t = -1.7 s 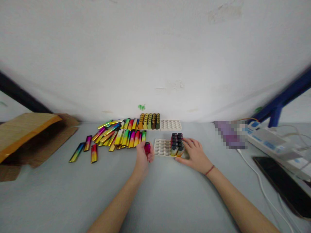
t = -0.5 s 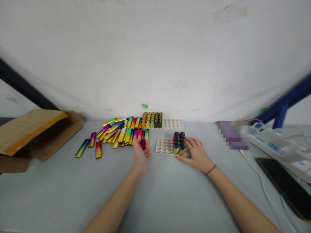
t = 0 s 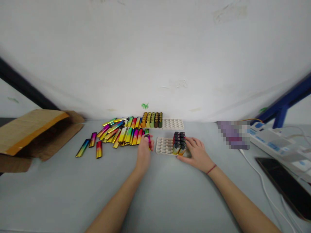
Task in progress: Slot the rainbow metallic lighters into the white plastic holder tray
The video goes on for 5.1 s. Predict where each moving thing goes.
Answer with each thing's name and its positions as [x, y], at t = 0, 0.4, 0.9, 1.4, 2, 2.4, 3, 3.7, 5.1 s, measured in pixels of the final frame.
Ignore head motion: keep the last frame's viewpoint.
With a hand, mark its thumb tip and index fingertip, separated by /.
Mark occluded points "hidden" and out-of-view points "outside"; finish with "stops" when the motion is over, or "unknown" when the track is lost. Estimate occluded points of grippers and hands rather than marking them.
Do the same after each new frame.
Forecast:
magenta and gold metallic lighter: [148, 140] [164, 134] [168, 136] [169, 138] stops
red and gold metallic lighter: [99, 150] [99, 150] [99, 150] [99, 150] [99, 150] [98, 148] [121, 139] [151, 128] [145, 142]
left hand: [147, 135]/[152, 139] [165, 134]/[166, 130] [168, 136]/[171, 131] [169, 137]/[170, 130] [164, 139]/[166, 129] [105, 142]/[104, 139] unknown

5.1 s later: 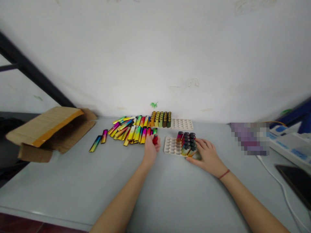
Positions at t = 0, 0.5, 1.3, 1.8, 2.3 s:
red and gold metallic lighter: [155, 140] [156, 141] [166, 138] [174, 143] [179, 142]
left hand: [154, 131]/[156, 143] [154, 130]/[157, 143] [168, 138]/[169, 136] [176, 143]/[177, 139] [176, 143]/[179, 136]

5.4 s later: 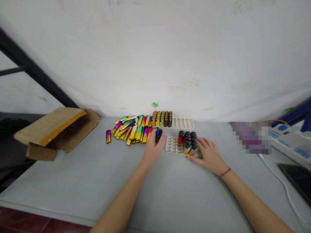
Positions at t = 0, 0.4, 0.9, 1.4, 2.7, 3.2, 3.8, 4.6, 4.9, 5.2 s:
blue and gold metallic lighter: [158, 135] [164, 137] [160, 142] [157, 141] [172, 141] [176, 143] [180, 141] stops
purple and gold metallic lighter: [108, 137] [108, 137] [108, 137] [108, 137] [108, 137] [108, 137] [108, 137] [108, 135] [102, 132] [119, 127]
left hand: [165, 134]/[161, 134] [167, 134]/[169, 132] [157, 129]/[163, 144] [155, 132]/[157, 143] [173, 142]/[174, 138] [176, 145]/[177, 138] [174, 145]/[181, 137] [110, 138]/[108, 136] [105, 138]/[99, 131] [123, 124]/[120, 121]

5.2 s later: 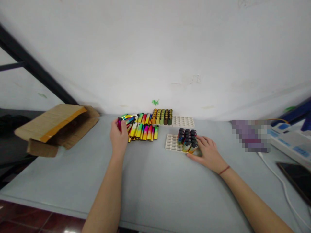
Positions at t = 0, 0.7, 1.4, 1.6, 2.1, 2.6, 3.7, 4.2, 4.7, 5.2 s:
purple and gold metallic lighter: [119, 124] [161, 141] [158, 139] [158, 139] [155, 138] [156, 138] [173, 139] [177, 142] [180, 143] [181, 143]
left hand: [123, 121]/[120, 119] [158, 130]/[164, 142] [155, 131]/[159, 142] [156, 132]/[159, 142] [151, 128]/[157, 139] [154, 129]/[157, 139] [175, 141]/[176, 138] [177, 143]/[177, 137] [177, 143]/[182, 139] [143, 126]/[146, 124]

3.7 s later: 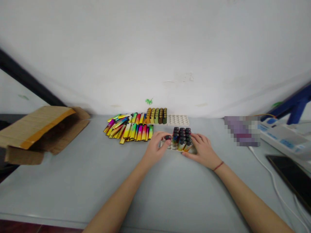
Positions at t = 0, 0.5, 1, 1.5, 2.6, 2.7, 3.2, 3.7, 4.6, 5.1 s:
purple and gold metallic lighter: [168, 138] [172, 141] [175, 142] stops
blue and gold metallic lighter: [121, 121] [121, 121] [121, 121] [121, 121] [120, 117] [118, 114] [156, 129] [152, 133] [149, 136] [150, 136]
left hand: [170, 140]/[171, 137] [172, 142]/[172, 136] [172, 142]/[177, 138] [137, 126]/[140, 124] [122, 119]/[119, 119] [121, 116]/[119, 113] [161, 126]/[161, 128] [145, 123]/[152, 129] [147, 128]/[150, 138] [147, 129]/[151, 138]

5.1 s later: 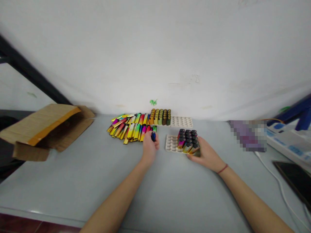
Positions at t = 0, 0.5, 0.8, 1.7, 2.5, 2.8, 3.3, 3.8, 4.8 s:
blue and gold metallic lighter: [154, 137] [161, 134] [175, 143] [181, 147] stops
silver and gold metallic lighter: hidden hidden hidden hidden [126, 129] [126, 128] [137, 121] [157, 138] [153, 138]
left hand: [151, 130]/[155, 139] [164, 132]/[164, 132] [176, 142]/[177, 139] [178, 148]/[184, 144] [132, 126]/[129, 127] [130, 126]/[130, 127] [143, 121]/[141, 122] [155, 128]/[160, 141] [150, 129]/[155, 140]

